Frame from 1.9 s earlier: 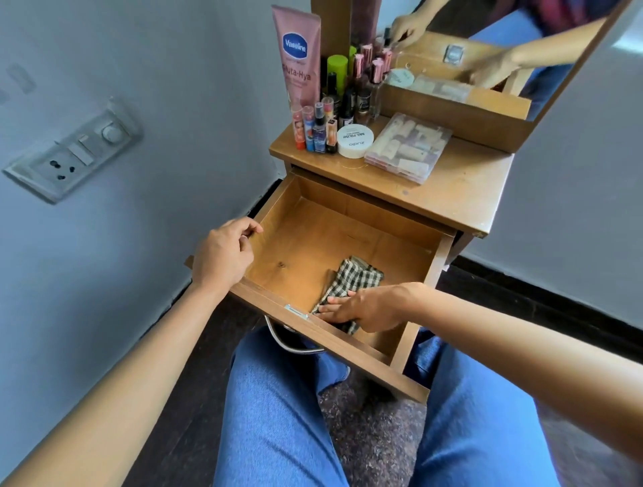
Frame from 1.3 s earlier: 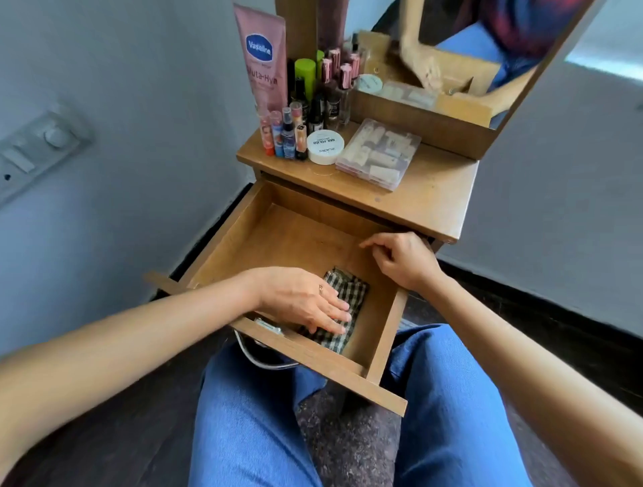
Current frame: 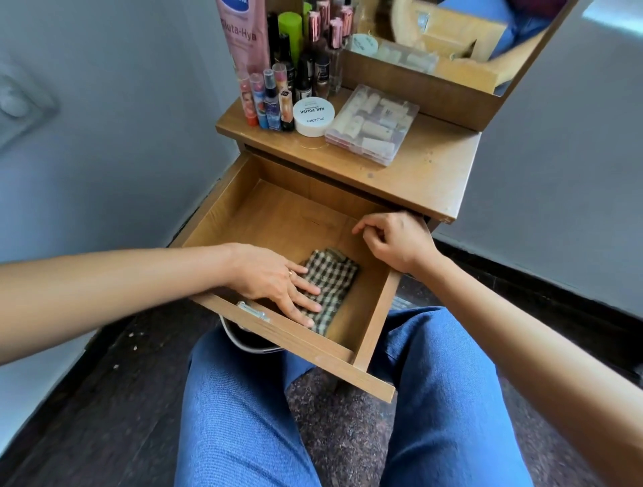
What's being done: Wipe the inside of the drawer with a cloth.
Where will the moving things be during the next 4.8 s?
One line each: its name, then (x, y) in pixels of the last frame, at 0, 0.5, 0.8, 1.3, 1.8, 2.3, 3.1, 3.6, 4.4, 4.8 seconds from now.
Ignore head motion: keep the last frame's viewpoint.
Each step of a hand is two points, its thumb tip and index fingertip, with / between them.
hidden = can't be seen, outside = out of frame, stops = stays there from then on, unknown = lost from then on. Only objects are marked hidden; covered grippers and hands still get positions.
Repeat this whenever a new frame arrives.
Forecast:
checkered cloth: (340, 293) (327, 287) (353, 297) (355, 253) (352, 246) (356, 237) (353, 235) (330, 233) (352, 235) (350, 236)
right hand: (368, 226)/(355, 231) (366, 224)/(352, 228) (369, 223)/(355, 226) (377, 224)/(362, 219) (405, 243)/(425, 234) (404, 244)/(414, 238) (402, 243)/(410, 240) stops

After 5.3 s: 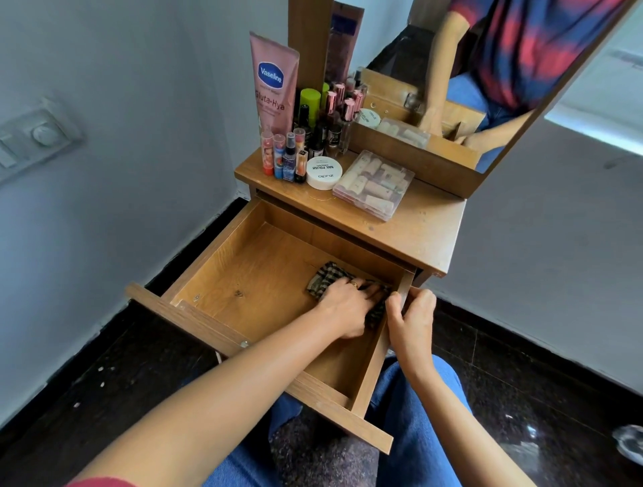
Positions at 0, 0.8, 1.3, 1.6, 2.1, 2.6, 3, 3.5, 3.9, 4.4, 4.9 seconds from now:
checkered cloth: (346, 288) (332, 278) (344, 281) (346, 284) (334, 335) (329, 364) (310, 346) (301, 347) (241, 313) (258, 324) (267, 315)
left hand: (365, 315)/(383, 285) (353, 291)/(364, 262) (365, 313)/(388, 278) (360, 317)/(383, 288) (337, 348)/(357, 342) (329, 343)/(350, 346) (223, 267)/(231, 254) (194, 265)/(206, 241) (192, 264)/(206, 241) (189, 257)/(201, 235) (155, 249)/(168, 231)
right hand: (396, 294)/(403, 295) (396, 293)/(403, 295) (394, 295)/(402, 295) (397, 293)/(406, 299) (398, 291)/(407, 296) (394, 294)/(412, 293) (331, 365)/(288, 328) (329, 365)/(271, 339) (259, 323)/(219, 302) (273, 337)/(252, 325) (280, 323)/(258, 303)

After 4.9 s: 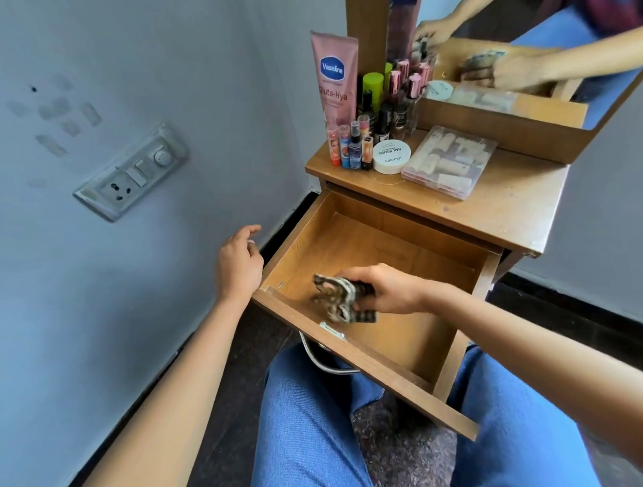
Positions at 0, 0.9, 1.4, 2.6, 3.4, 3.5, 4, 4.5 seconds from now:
checkered cloth: (343, 299) (317, 308) (296, 294) (334, 315) (424, 370) (421, 363) (284, 263) (305, 209)
left hand: (246, 242)/(254, 226) (252, 244)/(263, 230) (251, 242)/(263, 229) (253, 244)/(263, 231) (255, 248)/(263, 234) (253, 247)/(262, 234) (239, 250)/(236, 224) (244, 252)/(246, 226)
right hand: (355, 307)/(333, 288) (333, 312)/(300, 305) (287, 304)/(294, 278) (313, 320)/(324, 306) (415, 374)/(406, 341) (418, 356)/(409, 331) (291, 269)/(283, 244) (326, 213)/(306, 183)

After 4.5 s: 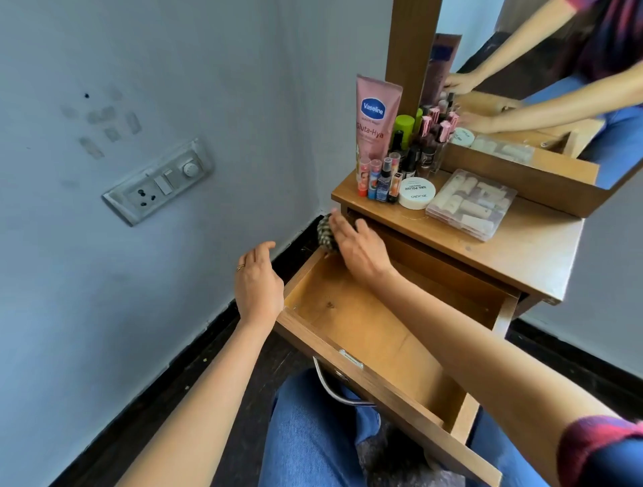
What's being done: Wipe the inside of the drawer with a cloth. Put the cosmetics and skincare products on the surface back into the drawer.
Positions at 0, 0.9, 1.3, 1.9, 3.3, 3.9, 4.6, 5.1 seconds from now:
checkered cloth: (328, 234) (437, 343) (469, 395) (463, 400) (540, 323) (589, 224) (576, 241) (576, 241)
left hand: (265, 270)/(269, 245) (345, 275)/(339, 262) (368, 301)/(357, 285) (371, 304)/(361, 288) (446, 278)/(446, 273) (560, 238)/(531, 230) (447, 218)/(432, 215) (448, 208)/(439, 211)
right hand: (348, 239)/(332, 209) (448, 333)/(426, 306) (482, 390)/(449, 365) (478, 401)/(452, 363) (541, 314)/(539, 307) (561, 228)/(600, 223) (508, 207)/(535, 183) (466, 219)/(495, 211)

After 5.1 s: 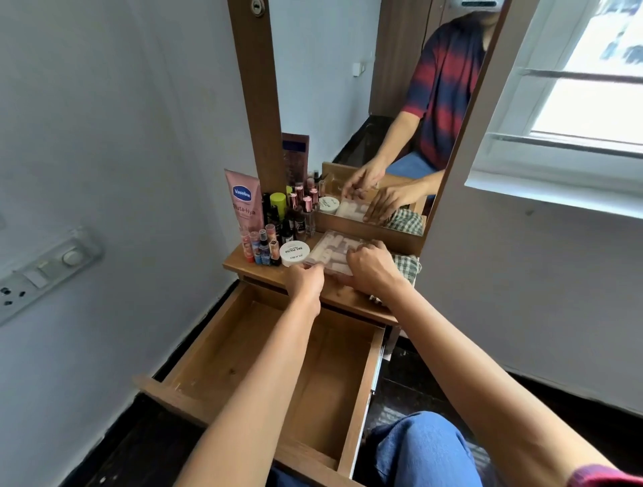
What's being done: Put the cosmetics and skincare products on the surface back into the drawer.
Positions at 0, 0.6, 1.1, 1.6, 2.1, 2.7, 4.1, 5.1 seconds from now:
clear plastic box: (336, 254) (317, 259) (306, 364) (335, 359) (337, 358) (334, 363) stops
red lip balm with pink cap: (247, 247) (247, 247) (247, 247) (247, 247) (247, 247) (247, 247) (216, 273) (191, 381)
blue lip balm with pink cap: (256, 249) (256, 249) (256, 249) (256, 249) (256, 249) (256, 249) (252, 262) (204, 389)
left hand: (319, 264)/(316, 266) (302, 272)/(295, 271) (285, 380)/(278, 366) (310, 379)/(307, 366) (304, 366)/(308, 366) (247, 277)/(235, 265) (215, 259)/(215, 247) (197, 370)/(198, 370)
right hand: (332, 271)/(355, 261) (319, 288)/(328, 262) (301, 395)/(302, 381) (327, 378)/(325, 374) (330, 371)/(328, 369) (285, 273)/(289, 251) (239, 257)/(245, 248) (206, 382)/(207, 376)

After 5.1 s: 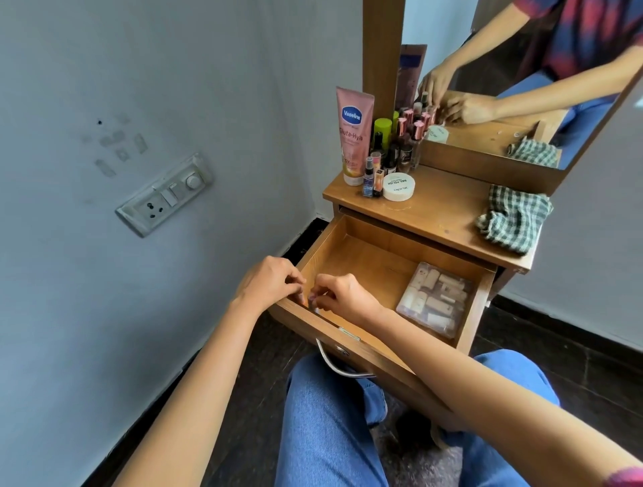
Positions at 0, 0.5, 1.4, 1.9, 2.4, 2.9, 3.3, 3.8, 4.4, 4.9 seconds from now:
orange lip balm with pink cap: (376, 162) (376, 162) (376, 162) (376, 162) (380, 160) (401, 155) (402, 172) (406, 185) (333, 310) (316, 305)
peach and black lipstick tube: (378, 183) (378, 183) (378, 183) (378, 183) (378, 180) (377, 175) (381, 181) (356, 207) (299, 250) (295, 256)
left hand: (304, 287)/(305, 287) (297, 283)/(301, 283) (322, 237)/(327, 227) (366, 182)/(356, 167) (380, 183)/(364, 167) (378, 182)/(371, 171) (377, 189)/(373, 175) (365, 208)/(354, 201) (299, 251)/(288, 244) (294, 256)/(284, 247)
right hand: (313, 298)/(313, 293) (316, 304)/(313, 295) (363, 234)/(359, 220) (386, 178)/(389, 158) (389, 160)/(379, 147) (419, 146)/(413, 134) (409, 161)/(406, 147) (410, 183)/(413, 163) (334, 316)/(325, 306) (327, 311)/(317, 301)

